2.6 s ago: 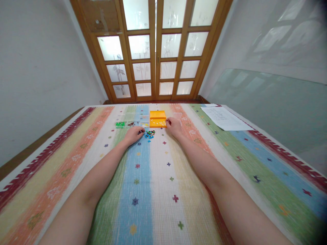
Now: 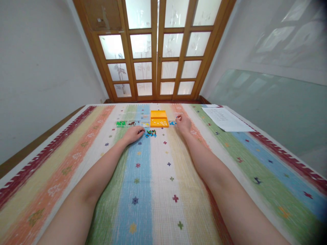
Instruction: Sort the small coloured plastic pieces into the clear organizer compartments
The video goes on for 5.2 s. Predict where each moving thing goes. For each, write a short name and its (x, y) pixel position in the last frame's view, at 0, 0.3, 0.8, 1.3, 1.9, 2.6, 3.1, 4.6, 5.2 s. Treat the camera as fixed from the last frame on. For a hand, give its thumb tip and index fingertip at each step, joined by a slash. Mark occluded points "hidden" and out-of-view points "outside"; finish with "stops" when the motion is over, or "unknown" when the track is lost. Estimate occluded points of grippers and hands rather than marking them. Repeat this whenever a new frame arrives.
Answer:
small brown plastic piece: hidden hidden hidden hidden (143, 131) (128, 122) hidden hidden hidden
left hand: (144, 133)/(146, 133) (144, 133)/(146, 134) (144, 134)/(147, 132) (145, 134)/(148, 134) (143, 133)/(144, 133) (128, 123)/(129, 121) (133, 125)/(135, 123) (145, 135)/(149, 136) (146, 136)/(147, 136)
right hand: (178, 119)/(178, 118) (170, 122)/(168, 122) (157, 135)/(157, 136) (157, 134)/(157, 136) (158, 138)/(155, 137) (157, 139)/(156, 138) (158, 134)/(156, 135) (160, 127)/(158, 127) (157, 130)/(154, 130)

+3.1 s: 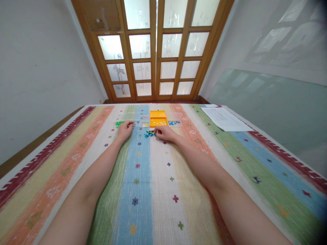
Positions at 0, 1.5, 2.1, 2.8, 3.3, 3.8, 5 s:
small brown plastic piece: hidden hidden hidden (141, 129) (132, 123) hidden hidden
left hand: (132, 125)/(134, 123) (145, 135)/(148, 136) (145, 137)/(147, 137) (142, 130)/(143, 130) (131, 123)/(133, 122) (130, 123)/(131, 120) (146, 135)/(149, 135)
right hand: (158, 134)/(156, 135) (160, 127)/(158, 127) (156, 130)/(154, 130) (150, 139)/(146, 138) (150, 139)/(149, 140) (150, 138)/(148, 138) (169, 121)/(166, 121)

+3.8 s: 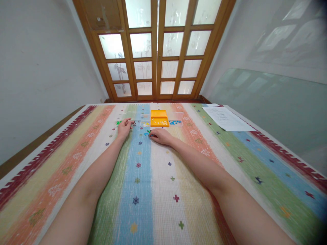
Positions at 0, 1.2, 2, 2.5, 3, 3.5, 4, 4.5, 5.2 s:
small blue plastic piece: hidden hidden (156, 133) (163, 124) (177, 118) hidden hidden hidden hidden
small brown plastic piece: hidden hidden hidden hidden (146, 130) (137, 123) (133, 123) hidden hidden
left hand: (131, 122)/(132, 119) (147, 135)/(150, 134) (148, 136)/(150, 136) (147, 134)/(149, 134) (145, 131)/(147, 132) (136, 125)/(139, 124) (132, 123)/(133, 121) (131, 124)/(131, 118) (147, 135)/(149, 135)
right hand: (151, 137)/(149, 138) (170, 121)/(167, 120) (158, 136)/(157, 136) (163, 125)/(163, 125) (179, 118)/(177, 117) (174, 119)/(172, 119) (169, 122)/(166, 122) (165, 124)/(163, 123) (157, 133)/(154, 133)

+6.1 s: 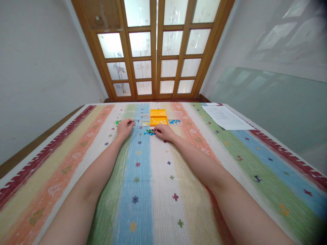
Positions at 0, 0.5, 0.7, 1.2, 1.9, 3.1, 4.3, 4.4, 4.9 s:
small green plastic piece: (133, 122) (120, 121) hidden hidden hidden hidden hidden hidden hidden
left hand: (133, 124)/(133, 124) (121, 121)/(120, 120) (123, 122)/(123, 121) (130, 124)/(132, 124) (135, 126)/(137, 126) (137, 128)/(139, 127) (144, 133)/(148, 131) (143, 133)/(147, 132) (140, 129)/(141, 129)
right hand: (155, 132)/(154, 133) (157, 132)/(154, 133) (157, 132)/(154, 133) (154, 135)/(153, 135) (165, 123)/(163, 122) (148, 137)/(145, 133) (153, 130)/(154, 132) (152, 130)/(153, 132) (148, 141)/(146, 140)

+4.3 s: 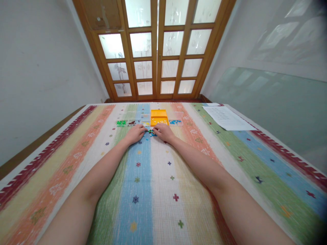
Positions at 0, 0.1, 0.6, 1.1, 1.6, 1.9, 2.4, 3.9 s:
small blue plastic piece: hidden hidden (147, 138) (147, 138) (150, 135) (167, 119) (173, 119) hidden
left hand: (144, 133)/(148, 132) (144, 133)/(147, 132) (140, 129)/(142, 130) (134, 125)/(135, 124) (121, 123)/(122, 118) (124, 123)/(125, 119) (134, 125)/(136, 123) (142, 132)/(144, 132)
right hand: (154, 130)/(154, 132) (153, 131)/(153, 133) (148, 141)/(147, 140) (148, 140)/(147, 140) (151, 136)/(150, 136) (168, 121)/(167, 121) (174, 120)/(173, 120) (152, 133)/(151, 132)

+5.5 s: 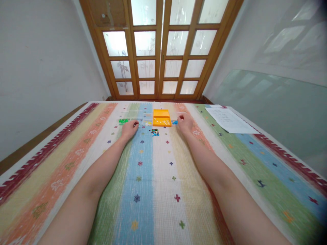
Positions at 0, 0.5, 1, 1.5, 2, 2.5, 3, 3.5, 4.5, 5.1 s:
small green plastic piece: (138, 124) (128, 120) (122, 118) hidden hidden hidden hidden hidden hidden hidden
left hand: (138, 125)/(139, 124) (127, 121)/(128, 120) (123, 120)/(124, 118) (148, 131)/(151, 131) (147, 132)/(149, 132) (143, 128)/(144, 128) (138, 122)/(139, 121) (138, 124)/(140, 121) (147, 132)/(150, 132) (149, 133)/(152, 132)
right hand: (180, 118)/(179, 118) (176, 121)/(175, 118) (173, 121)/(172, 119) (167, 124)/(165, 123) (166, 125)/(164, 124) (165, 125)/(163, 125) (164, 125)/(163, 126) (156, 132)/(154, 133) (175, 119)/(174, 118) (159, 131)/(156, 131)

